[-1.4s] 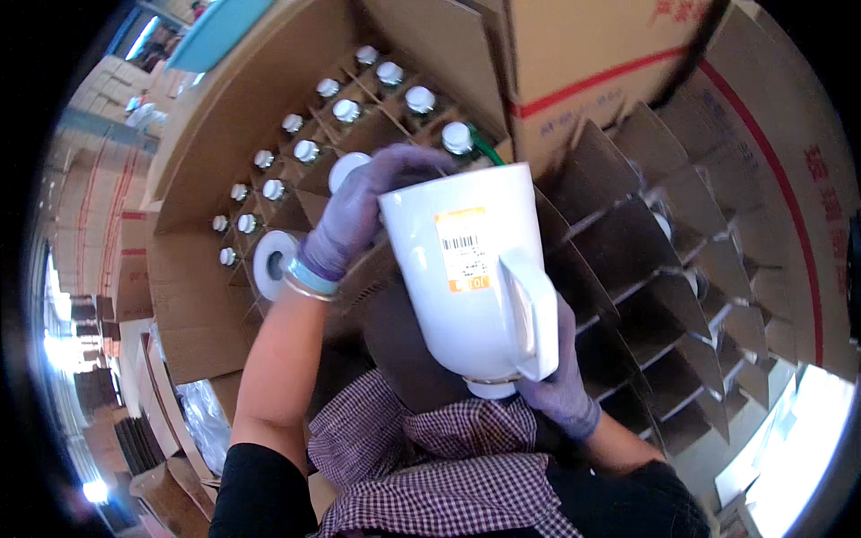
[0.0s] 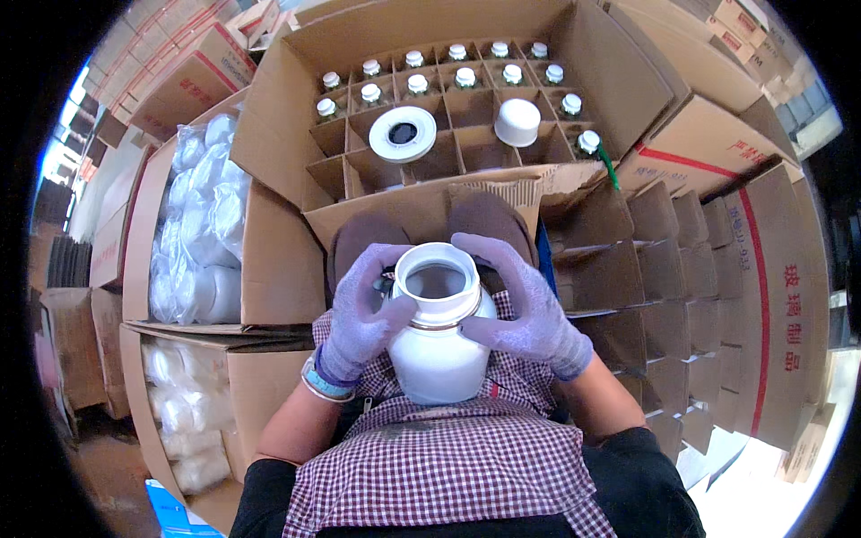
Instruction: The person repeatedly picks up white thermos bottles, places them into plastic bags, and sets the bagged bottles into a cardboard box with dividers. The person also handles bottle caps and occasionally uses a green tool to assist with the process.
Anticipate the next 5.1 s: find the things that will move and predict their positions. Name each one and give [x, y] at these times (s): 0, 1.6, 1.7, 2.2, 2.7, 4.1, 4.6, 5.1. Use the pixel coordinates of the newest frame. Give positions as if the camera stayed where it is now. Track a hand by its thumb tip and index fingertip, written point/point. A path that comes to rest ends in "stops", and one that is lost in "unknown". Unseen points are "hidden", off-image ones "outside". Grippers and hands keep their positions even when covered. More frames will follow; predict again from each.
white thermos body with handle: [439, 330] [431, 319] [437, 316] [445, 355] [448, 362] [642, 293] [653, 272] [485, 292]
silver glass liner with white stopper: [587, 144] [587, 144] [587, 144] [587, 144] [587, 144] [587, 148] [597, 56] [375, 348]
left hand: [420, 304]/[412, 253] [418, 372]/[391, 298] [429, 377]/[400, 303] [421, 398]/[422, 302] [423, 422]/[441, 335] [576, 164]/[573, 142] [569, 62]/[562, 16] [412, 364]/[384, 235]
right hand: [468, 327]/[463, 243] [446, 338]/[470, 281] [457, 346]/[477, 274] [489, 412]/[492, 342] [492, 420]/[493, 367] [660, 326]/[684, 315] [681, 311]/[697, 298] [602, 218]/[582, 200]

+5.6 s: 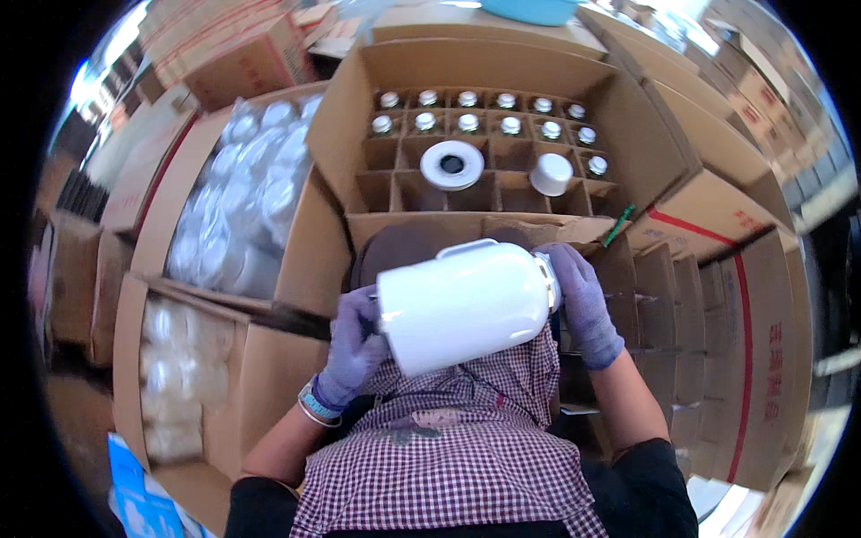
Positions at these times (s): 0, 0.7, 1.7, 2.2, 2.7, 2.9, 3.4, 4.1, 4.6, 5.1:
white thermos body with handle: [464, 307] [436, 345] [363, 237] [379, 247] [369, 234] [402, 251] [388, 261] [446, 281] [448, 293] [453, 307]
white thermos cup cap: [550, 174] [550, 174] [550, 176] [480, 231] [510, 258] [529, 267] [470, 312] [449, 336] [451, 344] [451, 358]
white round base with black center: [452, 165] [452, 165] [452, 165] [452, 165] [452, 165] [452, 165] [452, 165] [427, 199] [446, 228] [451, 246]
silver glass liner with white stopper: [447, 334] [479, 350] [390, 194] hidden hidden hidden hidden [445, 256] hidden hidden
left hand: [388, 329]/[374, 310] [447, 356]/[453, 299] [305, 276]/[337, 259] [315, 275]/[335, 260] [290, 259]/[285, 241] [343, 304]/[328, 266] [329, 260]/[321, 239] [400, 211]/[378, 179] [414, 242]/[435, 242] [439, 269]/[440, 237]
right hand: [544, 267]/[538, 257] [483, 412]/[523, 275] [536, 175]/[538, 145] [477, 266]/[476, 205] [499, 332]/[523, 221] [515, 279]/[507, 263] [461, 301]/[468, 262] [466, 206]/[445, 192] [482, 239]/[459, 239] [476, 235]/[451, 238]

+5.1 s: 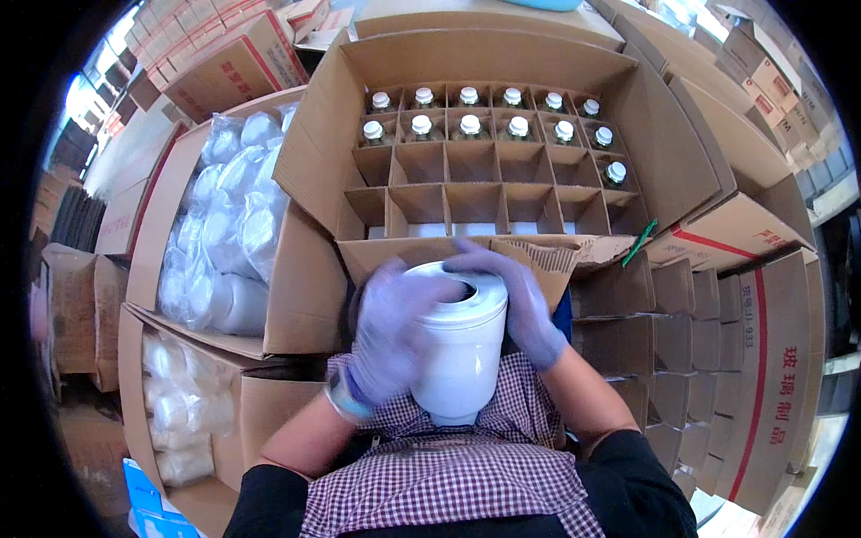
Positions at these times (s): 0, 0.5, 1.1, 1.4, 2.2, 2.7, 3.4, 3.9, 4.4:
white thermos body with handle: [457, 360] [430, 382] [456, 427] [466, 404] [463, 405] [467, 339] [457, 345] stops
white round base with black center: [455, 292] [432, 379] [494, 429] [514, 386] [509, 376] [482, 271] [445, 274] stops
clear plastic bag: hidden hidden hidden hidden [246, 267] [251, 251] [391, 9] [449, 179] [459, 288]
left hand: [441, 322]/[442, 280] [494, 308]/[492, 272] [442, 422]/[459, 348] [436, 430]/[459, 346] [438, 426]/[459, 343] [269, 250]/[248, 250] outside [403, 182]/[369, 148] [383, 358]/[375, 343]
right hand: [483, 281]/[454, 282] [480, 443]/[424, 428] [494, 466]/[436, 386] [514, 424]/[486, 344] [520, 398]/[516, 364] [507, 275]/[490, 262] [394, 193]/[440, 94] [491, 177]/[490, 168] [506, 379]/[504, 362]

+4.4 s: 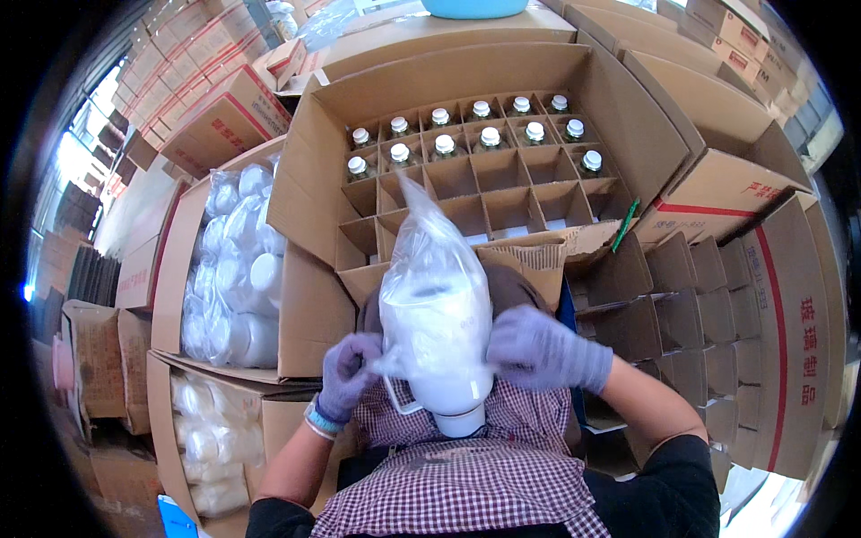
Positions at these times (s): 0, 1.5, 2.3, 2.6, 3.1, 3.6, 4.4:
white thermos body with handle: [270, 296] hidden [203, 286] [384, 407] [372, 352] [337, 297] [489, 281]
white thermos cup cap: [266, 273] hidden [199, 258] [453, 382] [475, 363] [492, 195] [492, 195]
white round base with black center: hidden hidden hidden hidden hidden [253, 316] [367, 246]
left hand: [385, 370]/[377, 359] [322, 326]/[319, 307] [244, 280]/[179, 238] [412, 478]/[408, 417] [316, 341]/[309, 324] [263, 337]/[263, 311] [354, 239]/[347, 224]
right hand: [500, 377]/[497, 360] [654, 255]/[666, 253] [471, 309]/[473, 228] [455, 404]/[458, 328] [478, 391]/[483, 312] [434, 249]/[435, 224] [561, 332]/[554, 314]

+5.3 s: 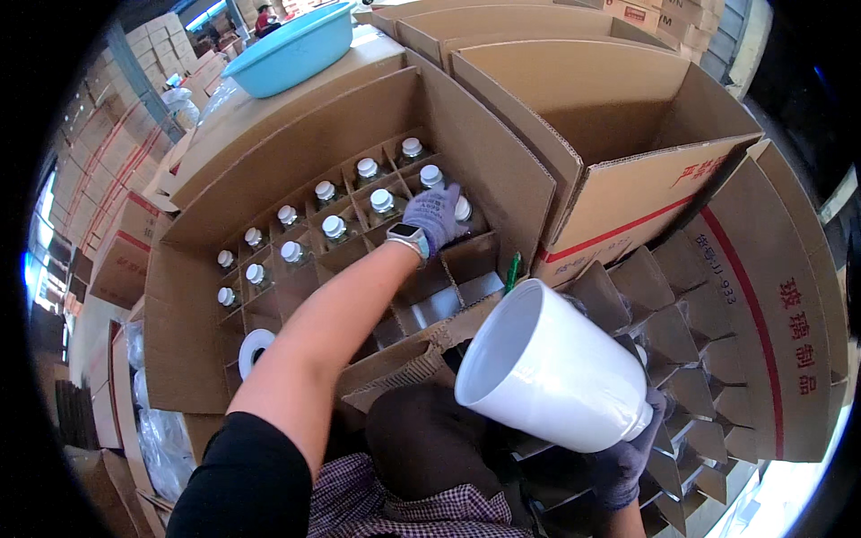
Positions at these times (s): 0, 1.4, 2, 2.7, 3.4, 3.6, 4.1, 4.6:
white thermos body with handle: [554, 370] [277, 525] outside [249, 530] [239, 468] [218, 495] [321, 523] [301, 510]
white thermos cup cap: [326, 317] [326, 317] [326, 317] [326, 317] [229, 486] [265, 504] hidden hidden
silver glass liner with white stopper: [460, 211] outside outside outside [290, 535] [295, 534] [306, 532] [275, 518]
left hand: [467, 223]/[452, 188] [295, 520]/[273, 491] outside/[281, 505] outside/[252, 494] [222, 512]/[227, 477] [222, 529]/[209, 496] outside/[288, 522] [276, 356]/[260, 331]
right hand: [600, 440]/[640, 392] outside outside outside/[213, 526] [281, 479]/[210, 448] [286, 497]/[261, 441] [307, 492]/[287, 452] [317, 507]/[285, 470]

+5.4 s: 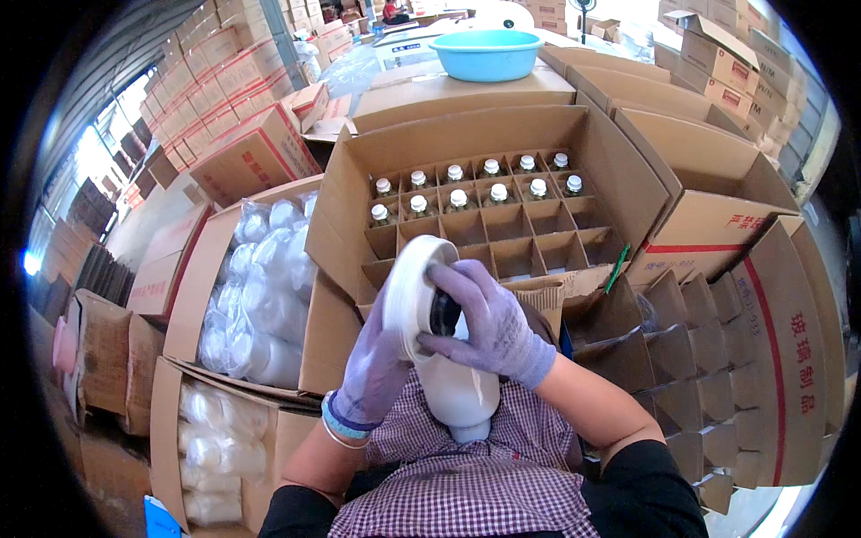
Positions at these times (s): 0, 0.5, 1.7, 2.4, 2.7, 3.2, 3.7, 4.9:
white thermos body with handle: [460, 383] [460, 383] [461, 383] [457, 414] [459, 419] [470, 424] [457, 437] [456, 368]
white round base with black center: [420, 296] [414, 282] [454, 326] [466, 393] [472, 399] [498, 404] [483, 425] hidden
clear plastic bag: [261, 358] [261, 358] [261, 358] [261, 358] [261, 358] [261, 358] [261, 358] [226, 247]
left hand: [402, 321]/[413, 277] [429, 339]/[413, 297] [447, 348]/[454, 330] [461, 383]/[460, 356] [442, 431]/[454, 372] [446, 434]/[463, 379] [440, 435]/[465, 379] [153, 227]/[188, 189]
right hand: [433, 333]/[436, 267] [420, 314]/[435, 255] [474, 311]/[455, 315] [454, 431]/[430, 386] [477, 434]/[428, 360] [522, 400]/[506, 384] [513, 433]/[496, 406] [413, 315]/[403, 258]

